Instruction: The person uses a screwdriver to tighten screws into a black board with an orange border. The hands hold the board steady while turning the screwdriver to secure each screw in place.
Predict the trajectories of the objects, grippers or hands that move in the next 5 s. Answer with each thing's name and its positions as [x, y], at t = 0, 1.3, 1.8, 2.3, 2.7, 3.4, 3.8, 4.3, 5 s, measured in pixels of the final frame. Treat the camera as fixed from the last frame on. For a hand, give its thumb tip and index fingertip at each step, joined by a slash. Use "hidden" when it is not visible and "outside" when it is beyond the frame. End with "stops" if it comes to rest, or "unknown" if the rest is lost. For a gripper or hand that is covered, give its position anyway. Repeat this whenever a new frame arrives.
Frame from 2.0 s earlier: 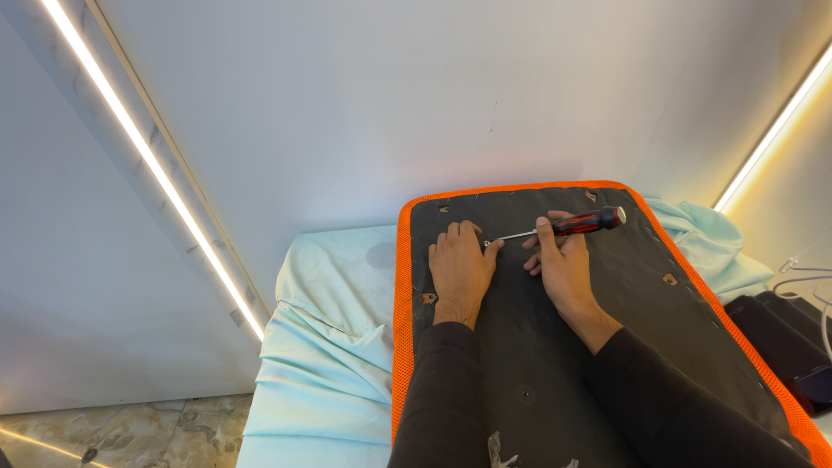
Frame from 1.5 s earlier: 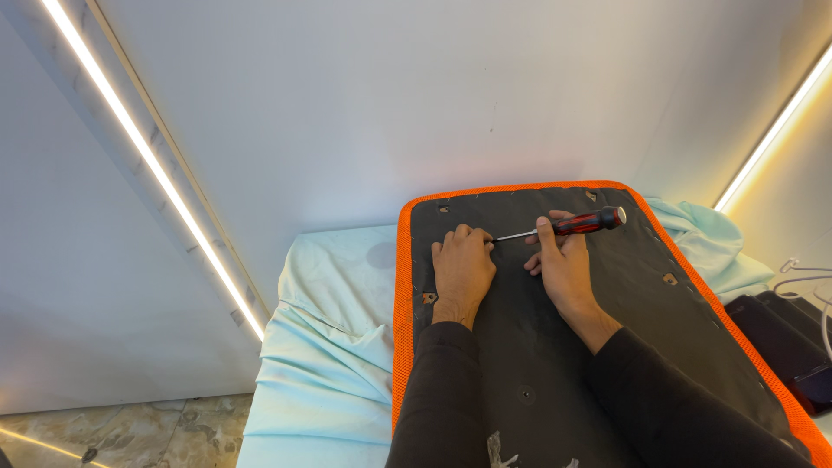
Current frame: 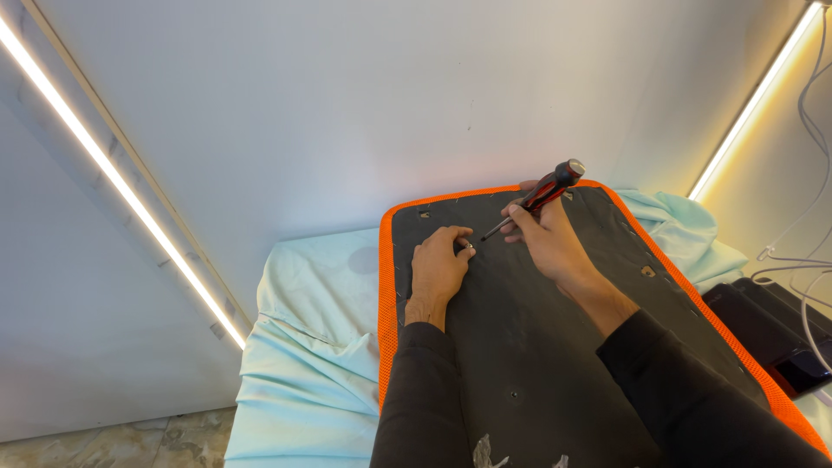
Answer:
red and black screwdriver: [537, 199] [516, 207] [507, 199] [495, 197] [474, 199] [454, 191] [464, 188] [471, 192] [471, 191]
left hand: [471, 250]/[469, 233] [493, 210]/[478, 194] [525, 202]/[509, 181] [501, 210]/[487, 193] [490, 207]/[471, 197] [461, 202]/[450, 190] [465, 203]/[463, 189] [469, 205]/[463, 195] [473, 205]/[461, 195]
right hand: [517, 205]/[521, 188] [498, 219]/[500, 199] [494, 232]/[498, 221] [484, 236]/[482, 230] [478, 242]/[473, 232] [474, 248]/[469, 230] [474, 241]/[469, 226] [475, 244]/[473, 238] [474, 243]/[474, 240]

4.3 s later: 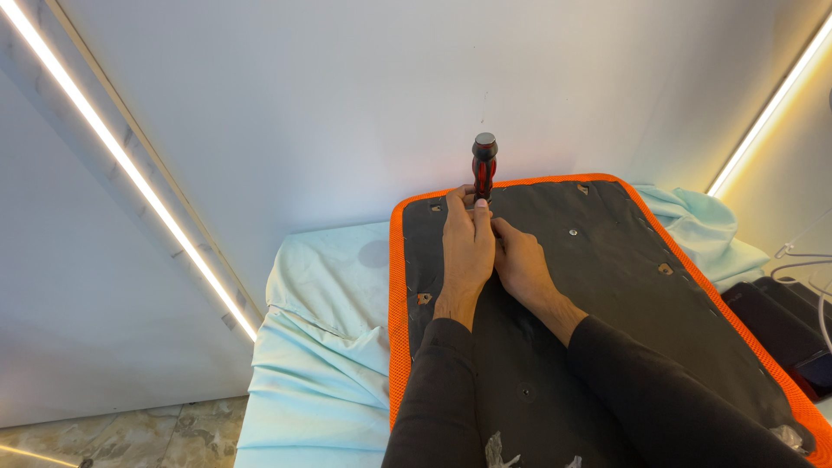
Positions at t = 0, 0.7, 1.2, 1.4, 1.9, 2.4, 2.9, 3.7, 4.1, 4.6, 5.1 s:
red and black screwdriver: [484, 187] [484, 187] [485, 185] [480, 188] [495, 191] [486, 188] [473, 185] [526, 191] [536, 189] [553, 198] [534, 207]
left hand: [482, 201]/[476, 190] [485, 201]/[473, 191] [483, 199]/[483, 188] [490, 202]/[480, 193] [504, 204]/[484, 196] [492, 202]/[478, 193] [478, 198]/[469, 189] [484, 206]/[493, 202] [482, 244]/[482, 235] [484, 239]/[478, 211] [477, 247]/[478, 206]
right hand: [487, 240]/[485, 234] [486, 239]/[485, 236] [488, 234]/[485, 228] [488, 238]/[486, 231] [485, 240]/[484, 238] [483, 242]/[484, 242] [480, 242]/[480, 229] [495, 222]/[490, 215] [503, 215]/[506, 200] [510, 213]/[546, 172] [499, 224]/[522, 182]

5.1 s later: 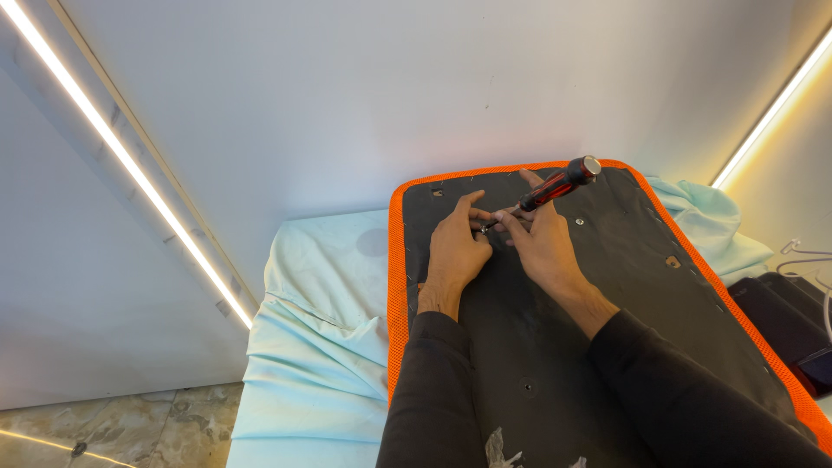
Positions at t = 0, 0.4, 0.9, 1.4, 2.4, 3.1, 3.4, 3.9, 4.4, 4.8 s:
red and black screwdriver: [539, 196] [531, 199] [528, 192] [509, 181] [504, 183] [506, 185] [502, 182] [508, 185] stops
left hand: [479, 237]/[481, 195] [486, 230]/[489, 217] [491, 225]/[489, 217] [492, 225]/[486, 218] [492, 230]/[482, 220] [494, 233]/[483, 212] [487, 229]/[484, 215] stops
right hand: [503, 214]/[528, 171] [497, 216]/[516, 174] [499, 196]/[528, 165] [504, 193]/[543, 139] [502, 189]/[520, 138] [499, 192]/[521, 145] [500, 190]/[514, 142] [500, 190]/[513, 149] [499, 194]/[511, 153] [501, 192]/[526, 147]

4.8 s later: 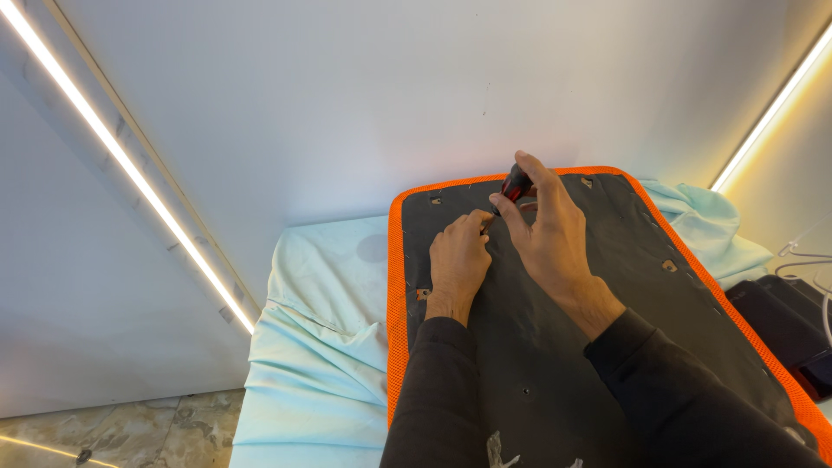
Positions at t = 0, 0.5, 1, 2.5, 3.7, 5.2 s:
red and black screwdriver: [510, 192] [507, 192] [505, 191] [496, 192] stops

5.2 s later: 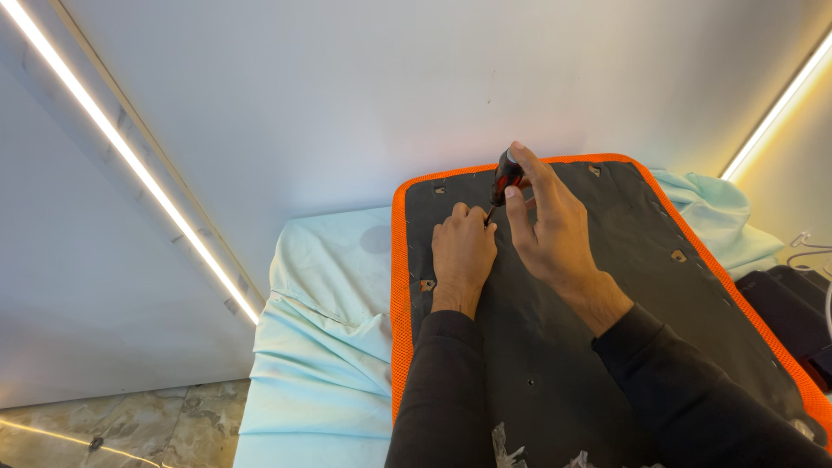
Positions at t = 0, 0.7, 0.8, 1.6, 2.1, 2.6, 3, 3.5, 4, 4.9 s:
right hand: [511, 190]/[518, 145] [500, 190]/[501, 152] [494, 192]/[503, 154] [506, 187]/[508, 152] [500, 189]/[510, 147] [498, 194]/[506, 152] [491, 195]/[504, 156] [493, 196]/[507, 154] [491, 194]/[511, 158] [505, 191]/[518, 147]

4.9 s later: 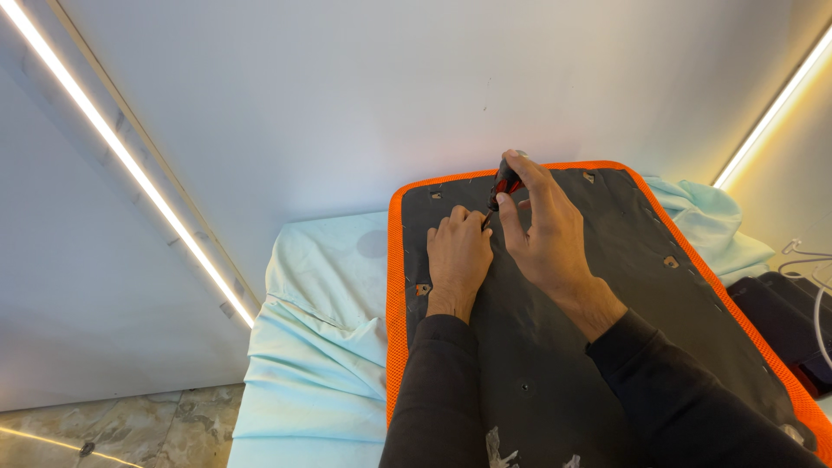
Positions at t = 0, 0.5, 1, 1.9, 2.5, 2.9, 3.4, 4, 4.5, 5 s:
left hand: [489, 230]/[482, 228] [486, 231]/[487, 223] [487, 230]/[483, 220] [486, 231]/[483, 220] [486, 231]/[483, 218] [484, 232]/[481, 222] [486, 232]/[480, 218] [493, 234]/[484, 216] stops
right hand: [500, 197]/[513, 154] [503, 195]/[514, 150] [497, 192]/[503, 151] [504, 189]/[517, 152] [503, 193]/[511, 153] [498, 194]/[502, 153] [493, 197]/[501, 154] [498, 193]/[504, 153] [501, 193]/[511, 152] [513, 182]/[521, 136]

